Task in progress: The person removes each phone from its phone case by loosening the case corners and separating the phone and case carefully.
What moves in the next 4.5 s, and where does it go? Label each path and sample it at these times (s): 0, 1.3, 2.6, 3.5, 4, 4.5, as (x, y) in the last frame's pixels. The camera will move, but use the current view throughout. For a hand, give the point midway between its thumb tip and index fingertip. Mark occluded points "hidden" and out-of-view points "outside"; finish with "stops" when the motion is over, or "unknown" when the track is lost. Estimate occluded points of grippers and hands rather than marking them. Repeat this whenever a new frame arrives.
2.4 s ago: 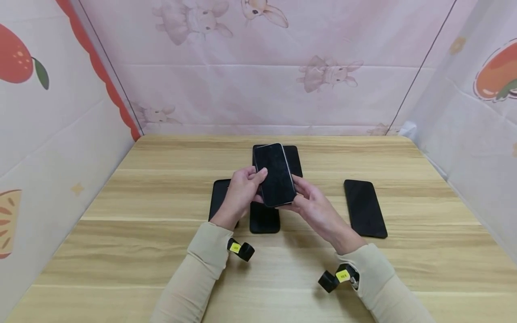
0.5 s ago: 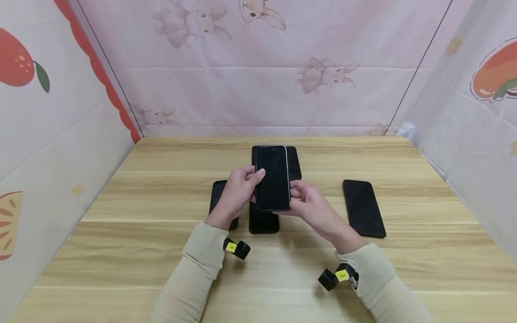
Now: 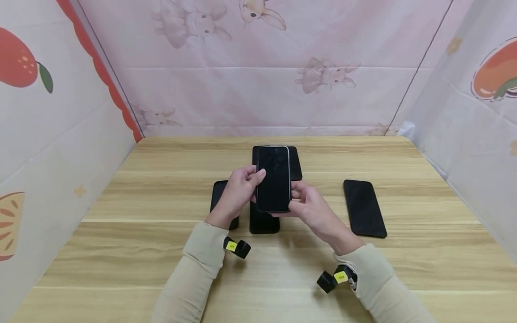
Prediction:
silver-edged smartphone: (273, 179) (281, 183) (286, 183) (315, 172) (320, 165) (319, 165)
black phone case with camera holes: (273, 180) (281, 185) (282, 187) (291, 190) (295, 201) (297, 205)
left hand: (264, 172) (272, 180) (273, 183) (279, 182) (284, 189) (288, 197)
right hand: (277, 193) (282, 187) (293, 187) (322, 174) (326, 167) (324, 166)

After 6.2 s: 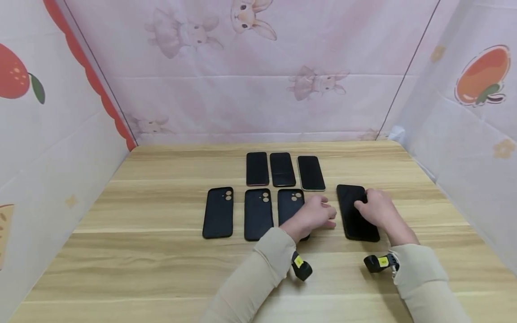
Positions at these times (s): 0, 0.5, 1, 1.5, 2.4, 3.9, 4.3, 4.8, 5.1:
large black smartphone: (357, 213) (353, 213) (347, 216) (336, 214) (300, 219) (296, 214) (289, 210) (275, 193) (275, 192)
large black phone case: (357, 214) (353, 213) (347, 217) (336, 214) (300, 220) (296, 215) (290, 210) (276, 194) (275, 193)
left hand: (327, 206) (329, 202) (339, 204) (327, 199) (294, 202) (291, 195) (282, 190) (264, 176) (266, 176)
right hand: (357, 197) (355, 200) (343, 201) (336, 190) (309, 186) (310, 179) (305, 180) (285, 201) (285, 205)

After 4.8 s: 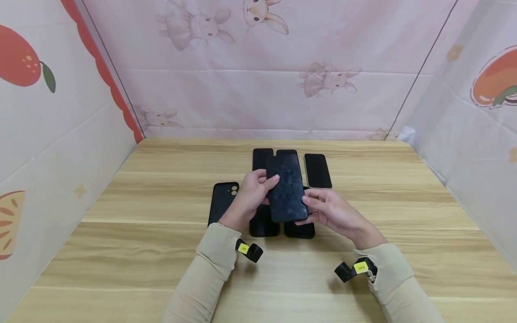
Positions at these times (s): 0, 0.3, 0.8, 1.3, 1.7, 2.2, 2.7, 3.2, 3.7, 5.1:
large black smartphone: (287, 188) (286, 187) (285, 187) (284, 187) (284, 186) (287, 188) (286, 187) (287, 189) (290, 186) (342, 169)
large black phone case: (287, 189) (286, 188) (285, 188) (284, 188) (284, 187) (287, 188) (285, 189) (284, 190) (283, 189) (324, 200)
left hand: (271, 173) (273, 173) (274, 174) (273, 175) (273, 174) (275, 175) (272, 174) (272, 177) (274, 174) (312, 190)
right hand: (292, 198) (293, 202) (291, 201) (291, 198) (291, 200) (289, 197) (295, 192) (299, 193) (297, 189) (351, 173)

